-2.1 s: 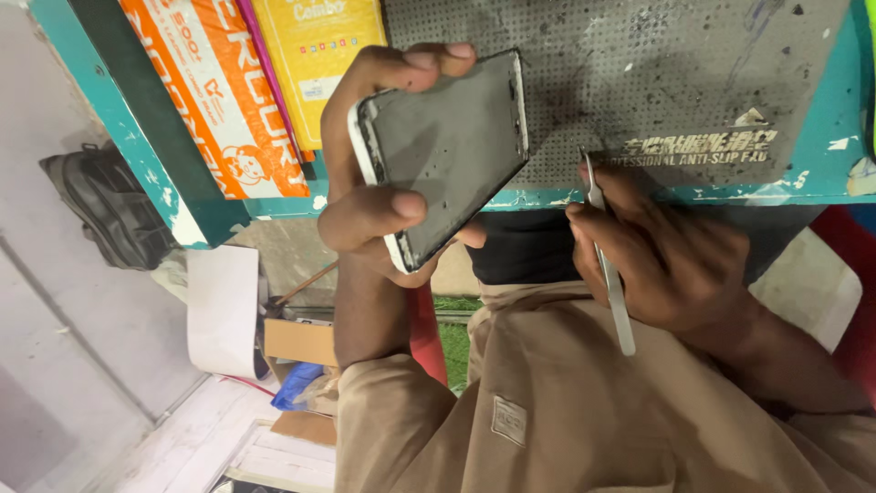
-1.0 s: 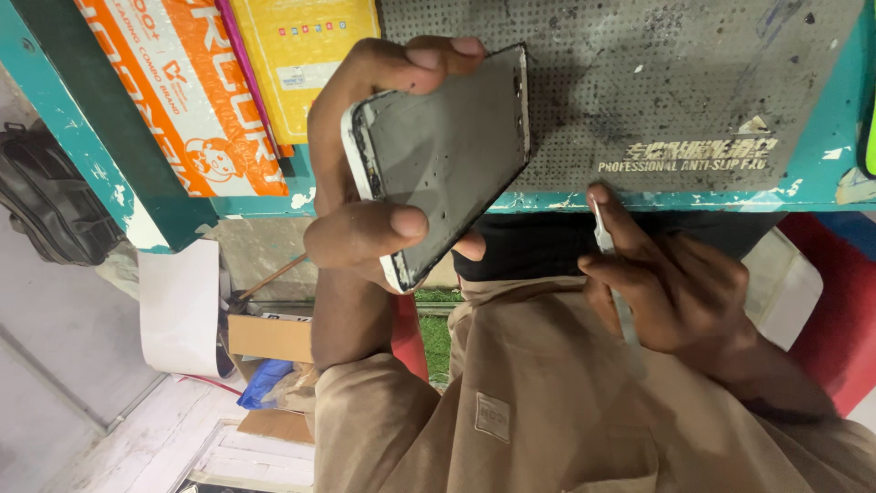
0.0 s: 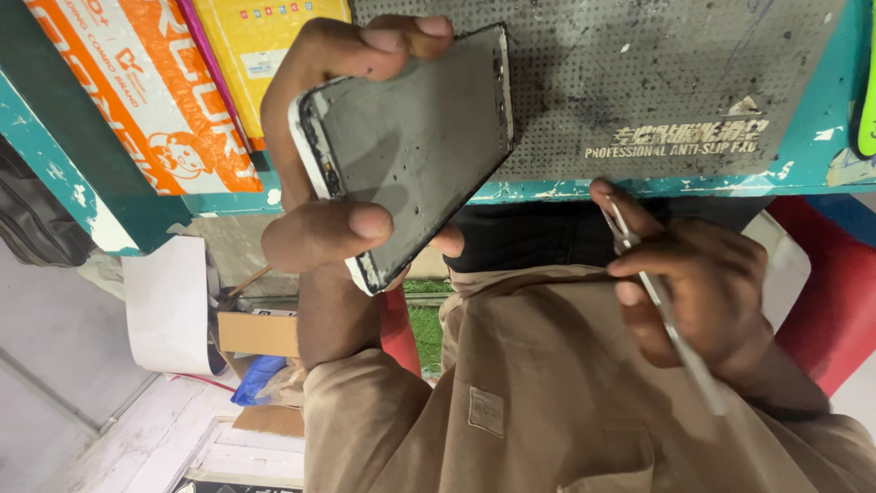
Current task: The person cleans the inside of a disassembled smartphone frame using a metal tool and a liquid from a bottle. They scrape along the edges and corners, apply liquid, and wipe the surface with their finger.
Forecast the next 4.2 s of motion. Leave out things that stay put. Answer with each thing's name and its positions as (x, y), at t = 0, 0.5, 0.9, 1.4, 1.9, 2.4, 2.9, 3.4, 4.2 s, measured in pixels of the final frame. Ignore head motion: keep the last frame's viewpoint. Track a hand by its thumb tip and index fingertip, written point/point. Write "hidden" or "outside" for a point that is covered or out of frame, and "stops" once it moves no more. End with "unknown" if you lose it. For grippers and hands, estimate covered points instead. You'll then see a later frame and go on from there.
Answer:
disassembled smartphone frame: (404, 148) (398, 151) (397, 139) (403, 145) (403, 143) (407, 144) (416, 139) (439, 136) (436, 144)
metal tweezers: (660, 301) (774, 259) (837, 167) (788, 70) (762, 62) (792, 29) (820, 8) (801, 14) (670, 256)
left hand: (369, 213)/(394, 84) (384, 216)/(384, 77) (355, 203)/(374, 66) (415, 216)/(378, 79) (480, 231)/(376, 169) (484, 231)/(376, 208) (491, 238)/(383, 218) (493, 234)/(379, 191) (442, 261)/(390, 132)
right hand: (618, 267)/(634, 259) (742, 262)/(725, 223) (714, 206)/(739, 147) (667, 212)/(686, 175) (683, 191)/(718, 122) (702, 195)/(710, 149) (682, 193)/(742, 140) (754, 118)/(828, 55) (625, 268)/(616, 237)

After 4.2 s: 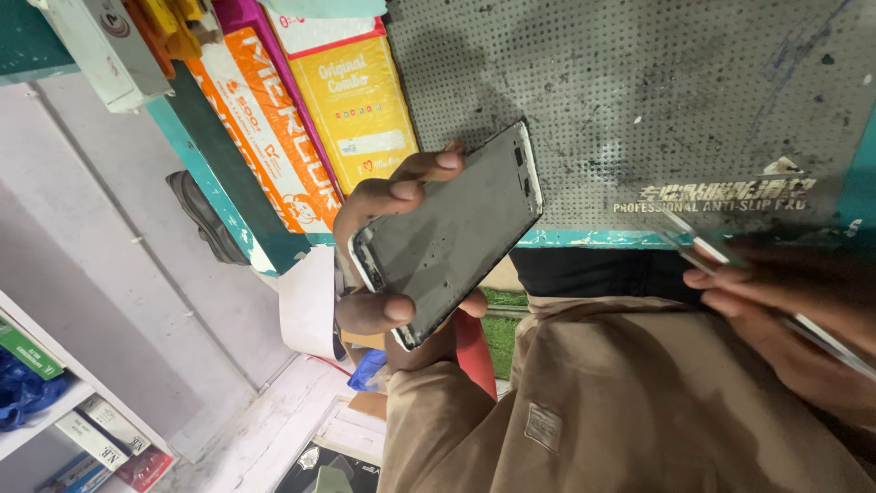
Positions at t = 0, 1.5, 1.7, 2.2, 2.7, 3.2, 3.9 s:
metal tweezers: (773, 301) (636, 281) (639, 279) (636, 268) (638, 276) (630, 269) (617, 268)
left hand: (458, 315)/(407, 230) (466, 320)/(403, 249) (456, 314)/(414, 215) (461, 313)/(403, 206) (453, 305)/(415, 201) (442, 305)/(417, 199) (414, 305)/(421, 190)
right hand: (715, 309)/(707, 274) (607, 263)/(603, 228) (602, 259)/(601, 222) (605, 247)/(605, 206) (602, 248)/(604, 214) (600, 248)/(600, 213) (590, 245)/(587, 216)

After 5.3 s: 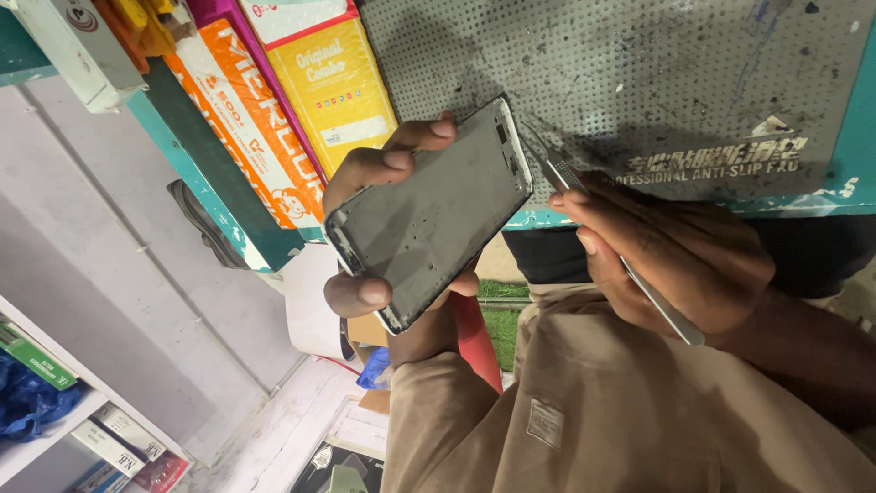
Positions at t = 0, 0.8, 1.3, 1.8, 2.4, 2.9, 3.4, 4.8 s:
left hand: (389, 291)/(406, 175) (437, 286)/(400, 167) (433, 288)/(400, 171) (419, 288)/(402, 176) (442, 287)/(405, 173) (418, 289)/(402, 178) (382, 287)/(405, 178) (412, 285)/(403, 179)

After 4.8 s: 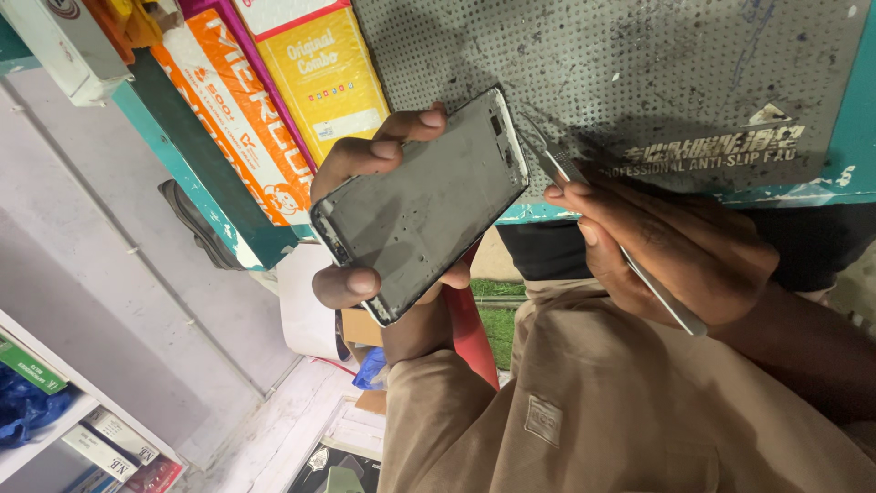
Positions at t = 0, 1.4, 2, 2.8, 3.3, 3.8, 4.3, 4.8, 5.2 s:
disassembled smartphone frame: (420, 201) (419, 210) (409, 229) (389, 228) (389, 230) (376, 240) (363, 250) stops
metal tweezers: (610, 237) (616, 230) (605, 258) (741, 186) (776, 56) (630, 75) (684, 64) (671, 62) (719, 145)
left hand: (406, 276)/(396, 168) (396, 288)/(390, 171) (456, 307)/(368, 268) (429, 299)/(335, 265) (436, 301)/(337, 272) (426, 314)/(326, 275) (421, 317)/(313, 280) (426, 312)/(318, 286) (413, 319)/(306, 285)
right hand: (592, 210)/(578, 181) (576, 202)/(578, 160) (545, 181)/(510, 140) (637, 161)/(610, 100) (632, 156)/outside (601, 203)/(661, 88) (694, 217)/(699, 147) (717, 146)/(765, 90) (675, 124)/(731, 12)

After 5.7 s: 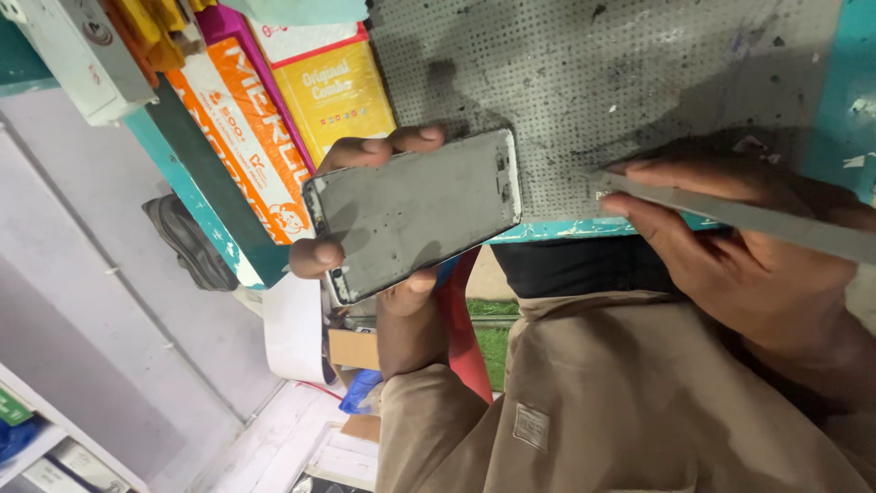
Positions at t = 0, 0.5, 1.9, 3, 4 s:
disassembled smartphone frame: (413, 215) (424, 209) (433, 220) stops
metal tweezers: (746, 219) (737, 224) (683, 99) (657, 104) (675, 100)
left hand: (435, 273)/(334, 240) (457, 278)/(361, 265) (479, 287)/(392, 290) (459, 287)/(392, 183) (478, 286)/(392, 280)
right hand: (625, 213)/(651, 182) (606, 212)/(606, 182) (562, 129)/(570, 120) (554, 164)/(554, 145) (569, 140)/(574, 126)

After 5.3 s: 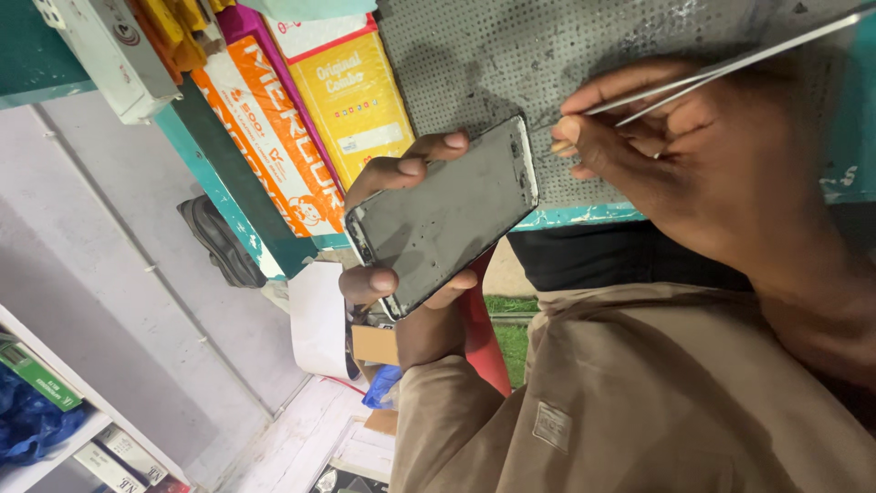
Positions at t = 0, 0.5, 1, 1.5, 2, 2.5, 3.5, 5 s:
metal tweezers: (701, 79) (700, 82) (687, 82) (686, 85) (696, 85) (684, 88) (688, 87) (674, 87)
left hand: (483, 288)/(400, 256) (483, 283)/(396, 283) (483, 280)/(396, 273) (478, 279)/(394, 215) (484, 280)/(399, 271) (476, 279)/(396, 203) (483, 282)/(397, 273) (474, 283)/(399, 193)
right hand: (581, 128)/(578, 104) (579, 132)/(577, 112) (570, 139)/(573, 118) (567, 145)/(567, 122) (575, 130)/(573, 115) (565, 141)/(568, 121) stops

